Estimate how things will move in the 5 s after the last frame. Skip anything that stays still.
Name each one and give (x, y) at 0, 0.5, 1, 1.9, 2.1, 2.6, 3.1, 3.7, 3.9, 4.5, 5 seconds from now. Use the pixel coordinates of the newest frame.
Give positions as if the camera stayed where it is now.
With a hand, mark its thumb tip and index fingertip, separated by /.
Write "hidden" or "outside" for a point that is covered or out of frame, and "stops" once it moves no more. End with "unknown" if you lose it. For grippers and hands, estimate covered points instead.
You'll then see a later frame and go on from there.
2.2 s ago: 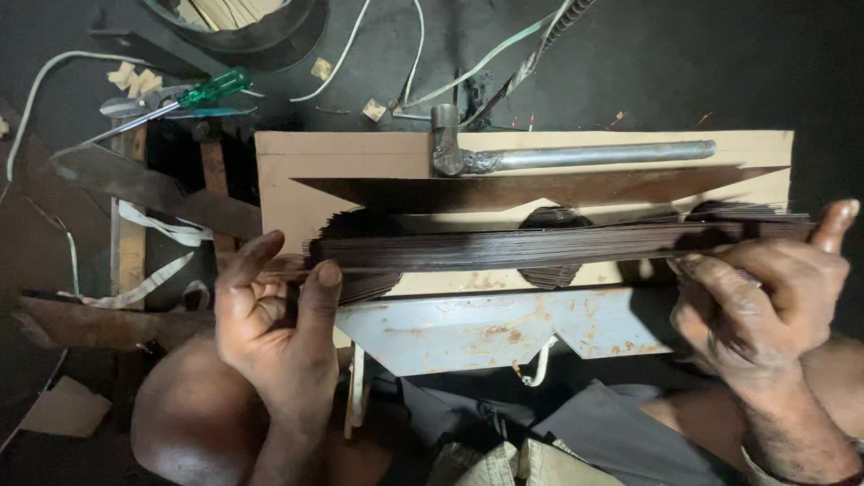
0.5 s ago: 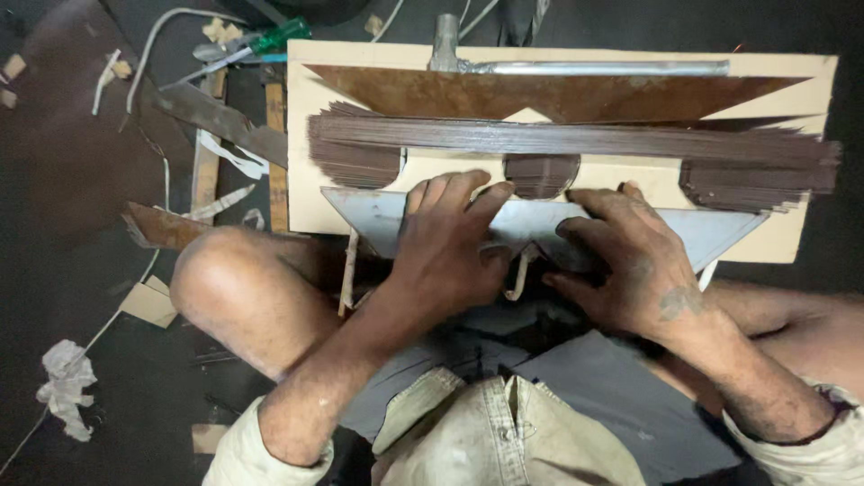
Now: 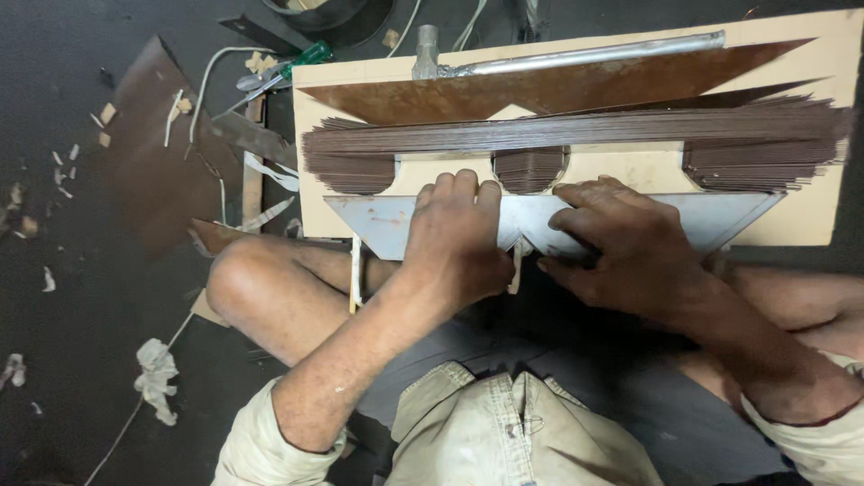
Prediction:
thin notched steel lamination sheet: (527, 215) (523, 213) (515, 224) (529, 175) (538, 185) (549, 182) (568, 170) (558, 163) (616, 160) (563, 181) (545, 201)
left hand: (498, 257)/(491, 207) (508, 267)/(507, 184) (481, 226)/(470, 195) (713, 159)/(804, 89) (759, 155)/(824, 84) (789, 149)/(853, 82) (819, 150)/outside (777, 154)/outside (612, 159)/(682, 93) (499, 155)/(508, 116) (482, 166)/(493, 139)
right hand: (551, 268)/(559, 225) (554, 268)/(568, 220) (766, 222)/(765, 206) (779, 189)/(831, 159) (777, 200)/(819, 171) (771, 200)/(812, 175) (783, 182)/(818, 158) (846, 171)/outside outside (714, 211)/(721, 207) (724, 188)/(718, 189)

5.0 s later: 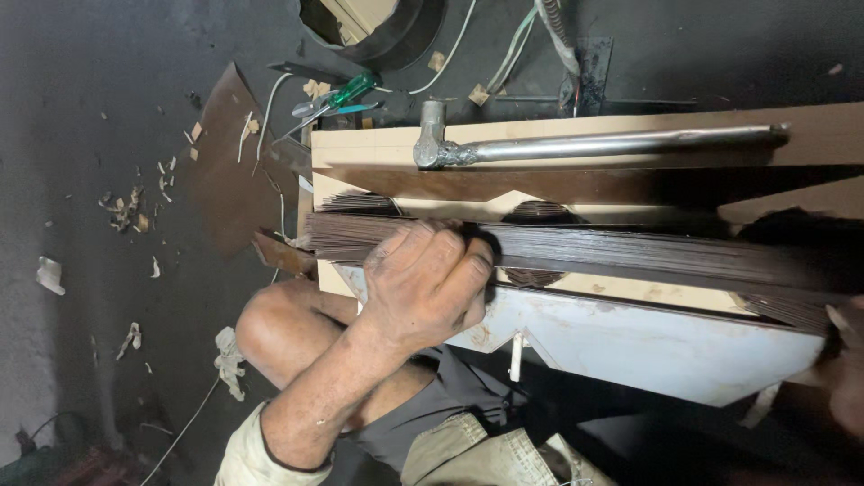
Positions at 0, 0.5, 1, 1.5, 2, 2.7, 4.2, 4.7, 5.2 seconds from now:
thin notched steel lamination sheet: (574, 267) (567, 253) (555, 256) (539, 253) hidden hidden hidden hidden hidden
thin notched steel lamination sheet: (524, 309) (524, 309) (524, 309) (524, 309) (524, 309) (533, 313) (389, 250) (370, 248) (375, 251)
left hand: (473, 267)/(480, 247) (479, 253)/(482, 245) (423, 253)/(427, 254) (430, 253)/(423, 256) (465, 305)/(432, 283) (491, 352)/(492, 295) (345, 270)/(282, 234) (334, 261)/(283, 241) (332, 258)/(288, 248)
right hand: (807, 281)/(802, 277) (793, 311)/(820, 286) (781, 342)/(791, 308) (746, 315)/(731, 290) (633, 343)/(629, 331) (570, 361)/(573, 294) (420, 266)/(400, 229) (406, 271)/(374, 225) (426, 259)/(399, 235)

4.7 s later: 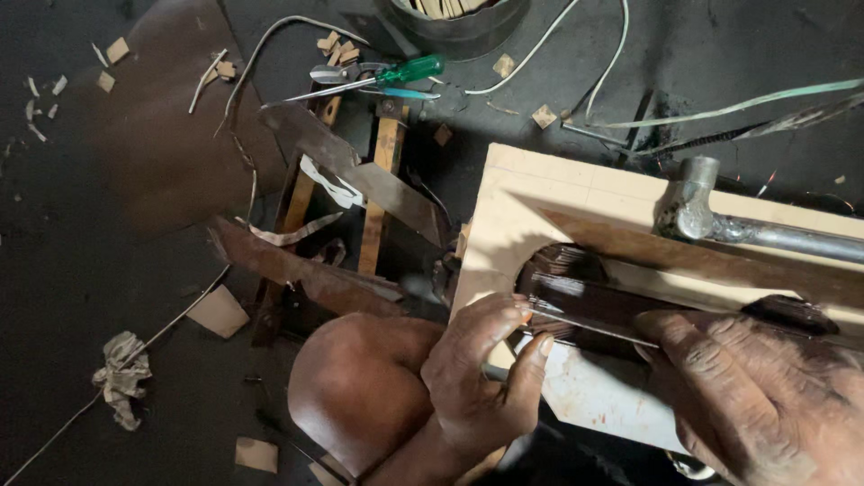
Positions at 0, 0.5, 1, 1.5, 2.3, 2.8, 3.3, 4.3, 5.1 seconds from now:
thin notched steel lamination sheet: (661, 347) (643, 344) (642, 343) (633, 335) (620, 323) (772, 382) (769, 375) (764, 382) (788, 363)
left hand: (546, 338)/(512, 312) (544, 334)/(512, 322) (542, 336)/(518, 342) (545, 333)/(497, 364) (521, 326)/(487, 279) (463, 298)/(480, 285) (511, 308)/(488, 290) (503, 314)/(485, 296) (546, 309)/(495, 259)
right hand: (670, 371)/(660, 314) (687, 357)/(650, 320) (676, 359)/(651, 319) (668, 385)/(642, 311) (635, 351)/(616, 288) (855, 416)/outside outside (841, 398)/outside outside

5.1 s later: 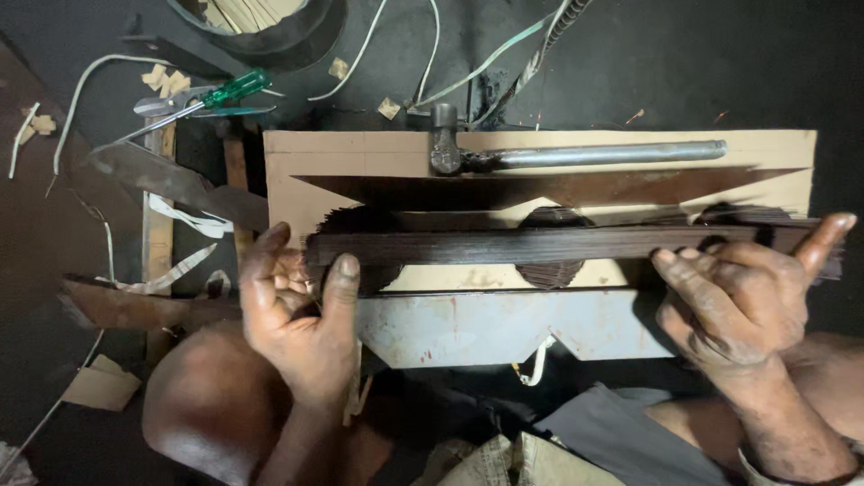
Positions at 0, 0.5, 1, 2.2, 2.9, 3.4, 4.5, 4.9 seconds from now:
rust-stained notched steel lamination sheet: (547, 313) (547, 313) (547, 313) (569, 329) (593, 314) (626, 265) (654, 254) (627, 255)
left hand: (347, 264)/(283, 230) (394, 264)/(391, 258) (460, 273)/(428, 275) (536, 372)/(553, 314) (644, 335)/(712, 293) (747, 294)/(830, 236) (810, 294)/outside (793, 285)/outside
right hand: (668, 284)/(662, 261) (700, 268)/(702, 251) (692, 280)/(694, 269) (604, 383)/(628, 313) (777, 323)/(776, 311) (760, 285)/(796, 265) (766, 281)/(793, 267) (796, 288)/(819, 279)

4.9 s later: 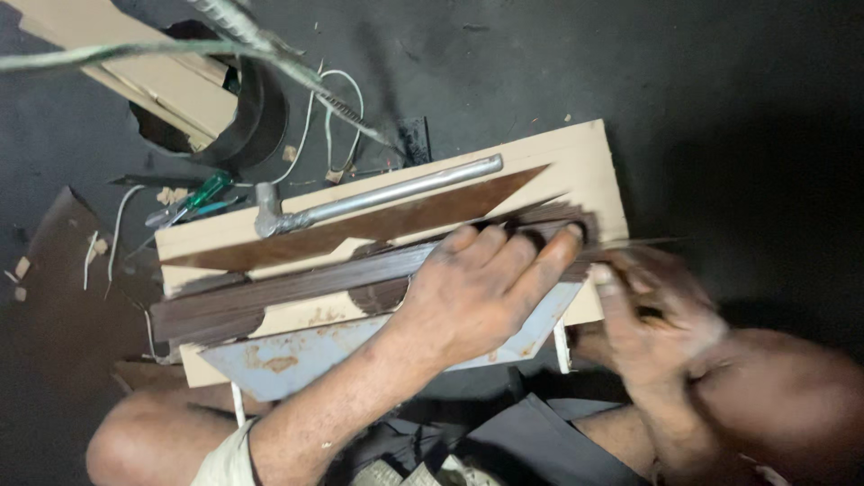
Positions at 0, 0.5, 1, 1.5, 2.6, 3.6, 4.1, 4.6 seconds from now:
rust-stained notched steel lamination sheet: (405, 277) (415, 279) (411, 289) (395, 287) (373, 284) hidden hidden hidden
rust-stained notched steel lamination sheet: (358, 337) (358, 337) (358, 337) (358, 337) (358, 337) (388, 332) (376, 342) (367, 345)
left hand: (529, 279)/(569, 230) (337, 308)/(331, 284) (315, 310)/(317, 281) (317, 305)/(315, 282) (295, 309)/(301, 295) (365, 389)/(353, 321) (359, 405)/(328, 336) (210, 374)/(203, 362)
right hand: (611, 274)/(632, 261) (618, 285)/(624, 271) (583, 286)/(581, 273) (582, 285)/(582, 272) (550, 296)/(537, 271) (426, 365)/(412, 327) (410, 369)/(390, 326) (452, 352)/(449, 315)

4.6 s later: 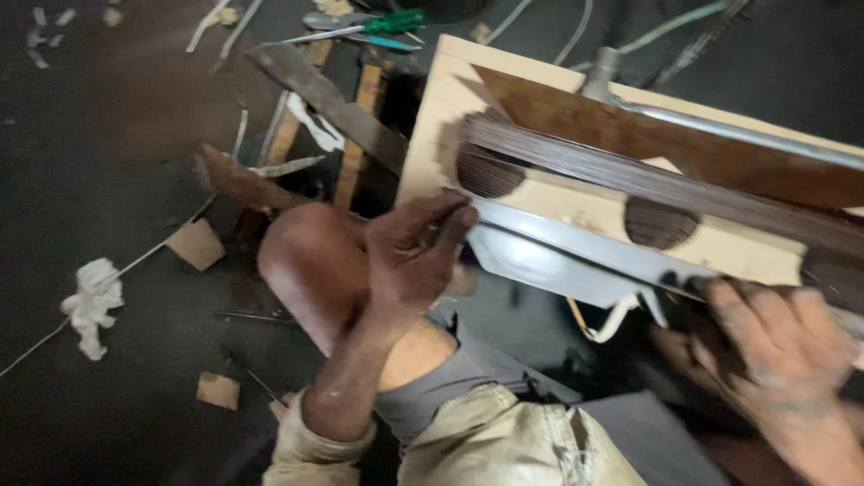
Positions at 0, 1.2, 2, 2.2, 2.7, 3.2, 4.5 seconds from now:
rust-stained notched steel lamination sheet: (635, 270) (545, 172) (536, 174) (530, 173) (650, 215) (648, 221) (643, 217)
left hand: (472, 215)/(467, 200) (463, 182)/(436, 138) (463, 180)/(439, 167) (465, 183)/(437, 161) (422, 138)/(431, 139) (429, 156)/(423, 144) (446, 159)/(426, 136)
right hand: (682, 317)/(718, 284) (566, 207)/(557, 150) (570, 227)/(547, 164) (550, 200)/(535, 149) (680, 254)/(718, 230) (738, 273)/(791, 261) (701, 256)/(756, 229)

